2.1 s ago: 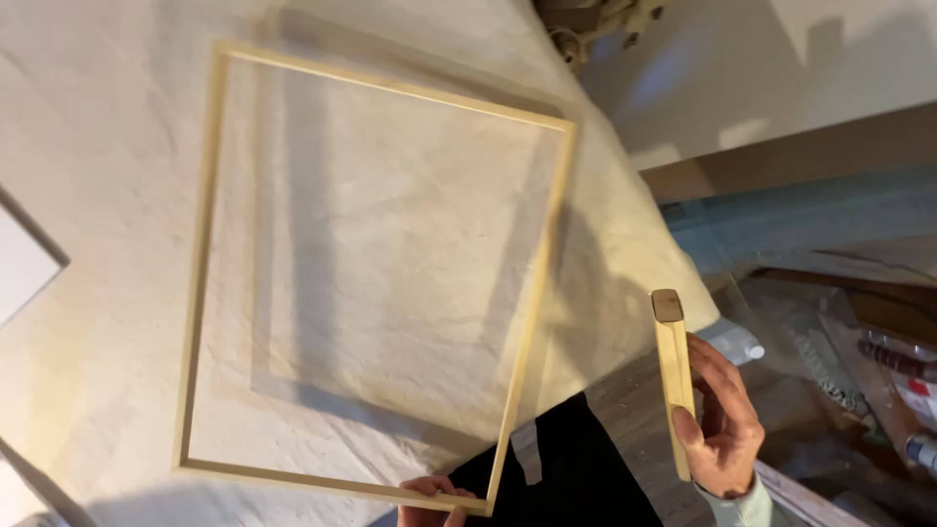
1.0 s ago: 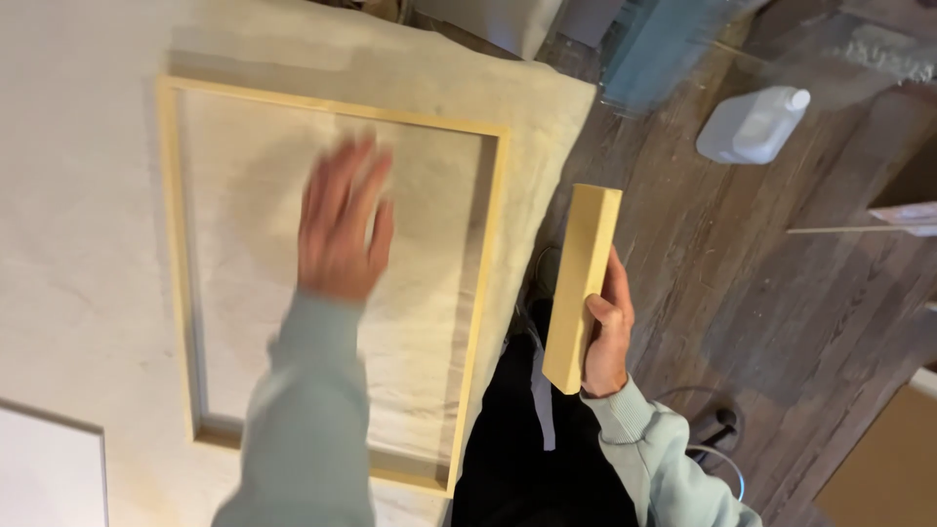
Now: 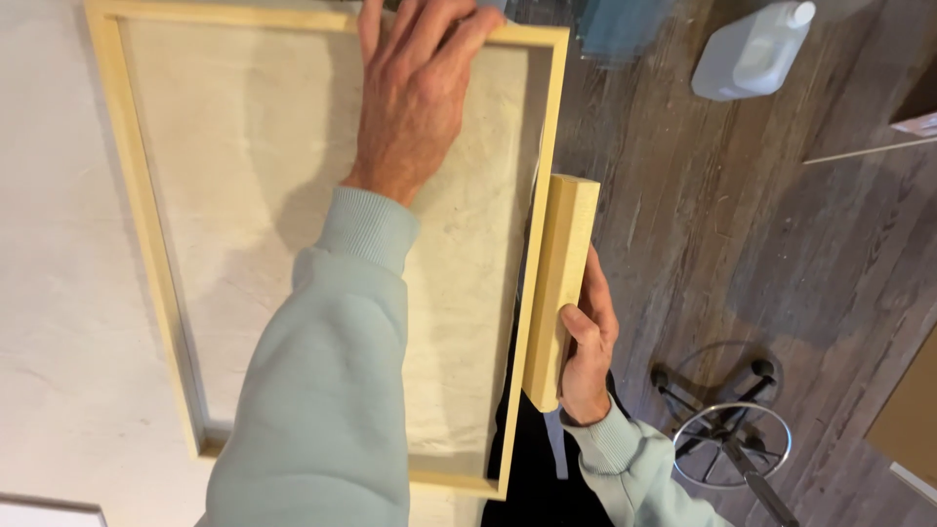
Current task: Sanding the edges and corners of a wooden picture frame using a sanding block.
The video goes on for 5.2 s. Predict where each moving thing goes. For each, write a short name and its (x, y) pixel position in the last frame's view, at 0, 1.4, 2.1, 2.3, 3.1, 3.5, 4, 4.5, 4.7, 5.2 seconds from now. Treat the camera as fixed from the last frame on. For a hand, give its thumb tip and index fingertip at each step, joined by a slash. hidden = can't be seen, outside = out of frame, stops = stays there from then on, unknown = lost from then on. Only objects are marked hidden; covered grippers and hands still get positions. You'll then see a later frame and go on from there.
light wooden picture frame: (337, 249) (324, 214) (322, 200) (312, 204) (308, 205) (311, 198) (301, 198) (297, 214) (295, 211) (313, 203)
long yellow sanding block: (561, 290) (548, 259) (557, 116) (538, 238) (540, 222) (544, 185) (529, 238) (539, 186) (561, 31) (545, 123)
left hand: (468, 45)/(491, 20) (515, 93)/(498, 12) (521, 96)/(500, 14) (522, 100)/(490, 24) (526, 101)/(495, 27) (518, 99)/(491, 23) (523, 91)/(490, 15) (522, 92)/(493, 14) (529, 96)/(498, 20) (521, 96)/(495, 23)
right hand: (570, 308)/(583, 246) (544, 276)/(567, 217) (550, 130)/(587, 74) (532, 234)/(565, 173) (533, 235)/(566, 178) (535, 205)/(568, 141) (527, 222)/(556, 164) (533, 192)/(564, 131) (558, 46)/outside (541, 133)/(571, 67)

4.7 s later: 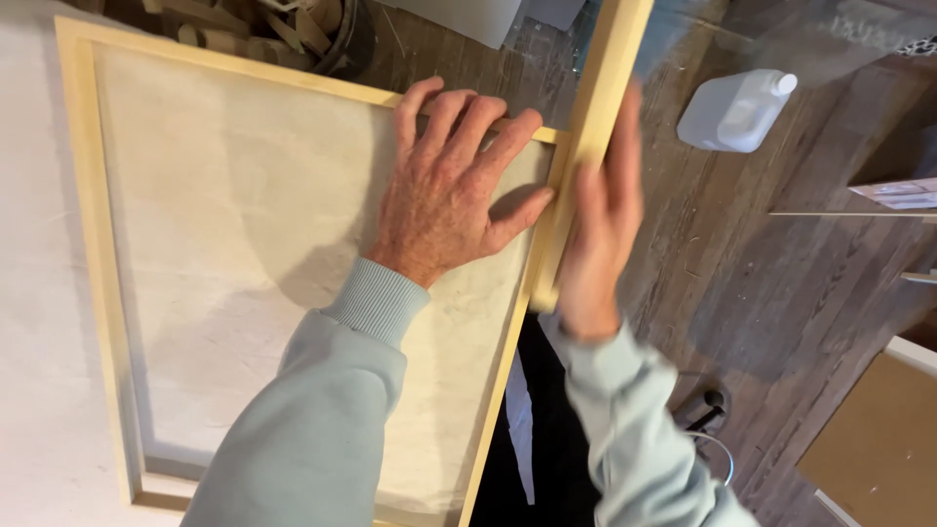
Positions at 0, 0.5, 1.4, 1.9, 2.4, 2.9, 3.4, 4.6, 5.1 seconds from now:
light wooden picture frame: (305, 300) (324, 297) (382, 303) (377, 314) (374, 315) (369, 311) (363, 295) hidden hidden
long yellow sanding block: (590, 139) (564, 222) (566, 222) (546, 307) (535, 364) (540, 328) (548, 279) (508, 402) (492, 483)
right hand: (589, 162)/(631, 96) (560, 235)/(594, 168) (562, 244)/(597, 178) (546, 328)/(567, 260) (530, 341)/(562, 279) (538, 325)/(562, 265) (545, 288)/(571, 227) (506, 406)/(539, 349) (487, 495)/(517, 434)

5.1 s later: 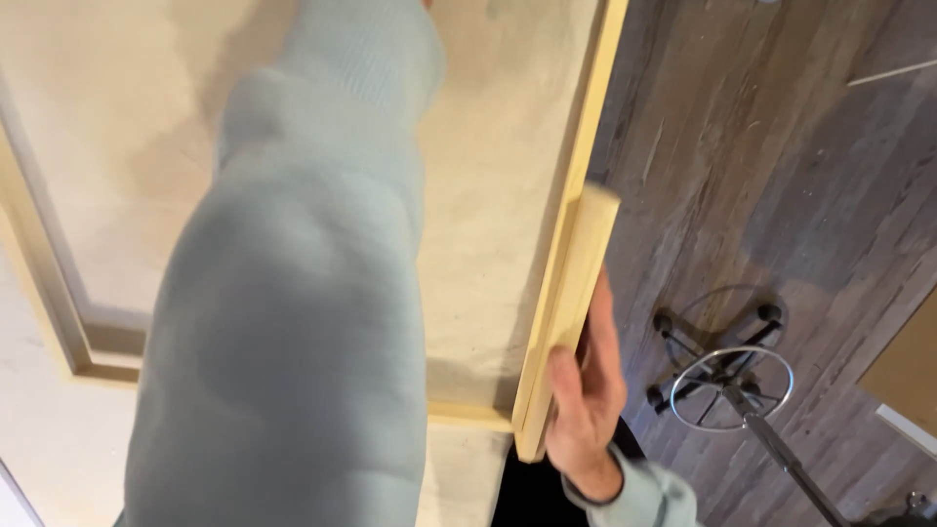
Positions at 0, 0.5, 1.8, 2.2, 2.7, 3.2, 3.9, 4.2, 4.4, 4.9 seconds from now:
light wooden picture frame: hidden (314, 156) (304, 246) (304, 235) (299, 237) (315, 223) (320, 196) (325, 201) stops
long yellow sanding block: (567, 322) (591, 293) (549, 388) (544, 400) (564, 303) (557, 257) (539, 430) (547, 300) (536, 376) (547, 292)
right hand: (562, 336)/(599, 255) (583, 330)/(620, 257) (543, 398)/(576, 329) (545, 408)/(583, 345) (555, 342)/(596, 281) (556, 272)/(579, 208) (532, 413)/(572, 363) (542, 333)/(574, 267) (527, 392)/(558, 341) (535, 335)/(568, 274)

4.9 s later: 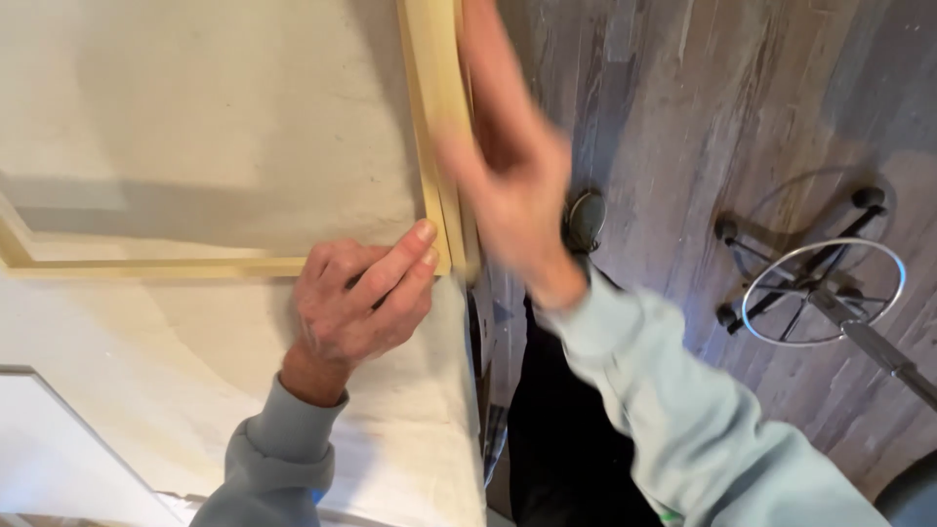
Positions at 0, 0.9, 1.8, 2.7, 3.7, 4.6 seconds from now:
light wooden picture frame: (205, 66) (210, 76) (191, 57) outside outside (229, 58)
long yellow sanding block: (447, 102) (445, 87) (448, 55) outside outside (581, 157)
left hand: (417, 266)/(431, 262) (417, 257)/(430, 255) (417, 259)/(430, 253) (431, 270)/(434, 270) (451, 283)/(451, 274) (420, 276)/(448, 257)
right hand: (445, 161)/(469, 75) (444, 136)/(470, 40) (444, 106)/(472, 13) outside outside (587, 159)/(609, 105)

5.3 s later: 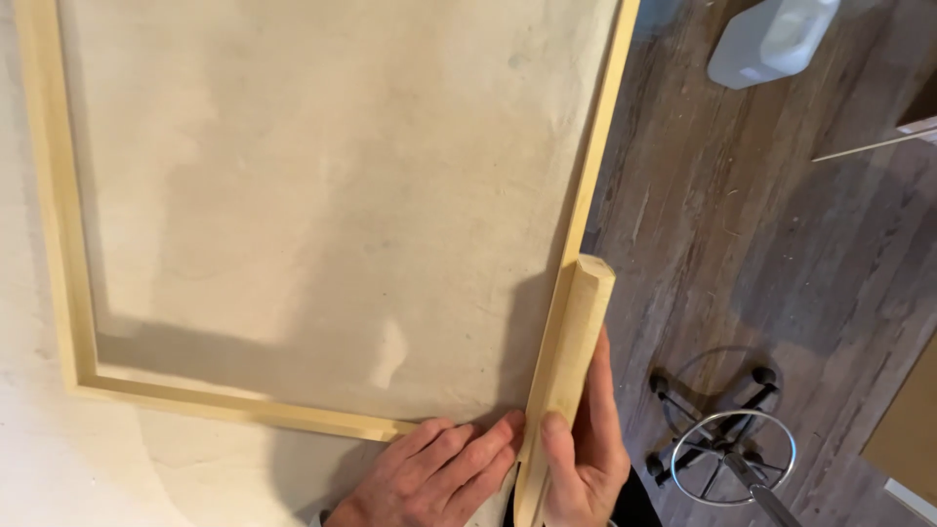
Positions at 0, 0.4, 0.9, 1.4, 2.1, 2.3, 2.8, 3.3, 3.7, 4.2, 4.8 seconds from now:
light wooden picture frame: (315, 139) (301, 149) (297, 184) (289, 183) (303, 155) (310, 139) (306, 121) (311, 120) (311, 120) (310, 115) (297, 172)
long yellow sanding block: (564, 392) (604, 97) (591, 175) (588, 230) (546, 429) (632, 73) (627, 102) (659, 55) (615, 191) (576, 286) (532, 440)
right hand: (558, 402)/(604, 337) (607, 126)/(661, 42) (588, 209)/(630, 135) (568, 261)/(608, 189) (547, 411)/(586, 351) (627, 87)/(670, 42) (609, 145)/(644, 64) (646, 93)/(703, 1) (621, 167)/(666, 64) (593, 273)/(607, 198) (524, 469)/(541, 427)

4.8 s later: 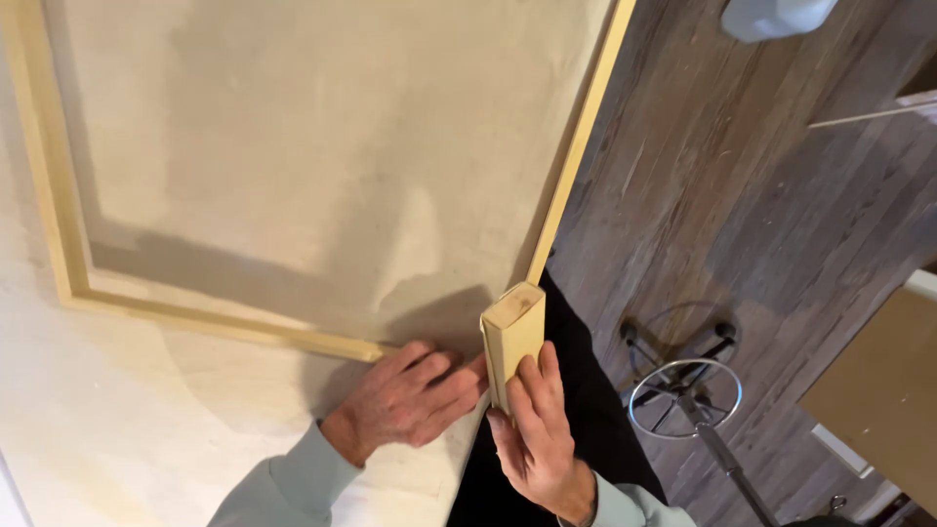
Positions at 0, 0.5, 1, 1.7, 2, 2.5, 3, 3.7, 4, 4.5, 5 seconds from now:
light wooden picture frame: (307, 95) (291, 170) (281, 206) (274, 236) (266, 226) (282, 226) (351, 197) outside outside outside outside
long yellow sanding block: (515, 366) (522, 356) (513, 353) (544, 265) (543, 242) (595, 447) (627, 396) (712, 249) (795, 156) outside outside
left hand: (462, 396)/(482, 373) (462, 379)/(475, 372) (454, 380)/(463, 377) (459, 375)/(476, 366) (456, 382)/(471, 371) (463, 374)/(470, 352) (476, 377)/(477, 346) (524, 275)/(495, 227) (633, 93)/(583, 24) (666, 31)/outside outside
right hand: (505, 390)/(525, 355) (508, 358)/(532, 320) (505, 357)/(526, 319) (535, 300)/(572, 254) (534, 292)/(549, 251) (586, 478)/(608, 442) (626, 406)/(641, 372) (725, 260)/(737, 227) (811, 159)/(810, 115) outside outside

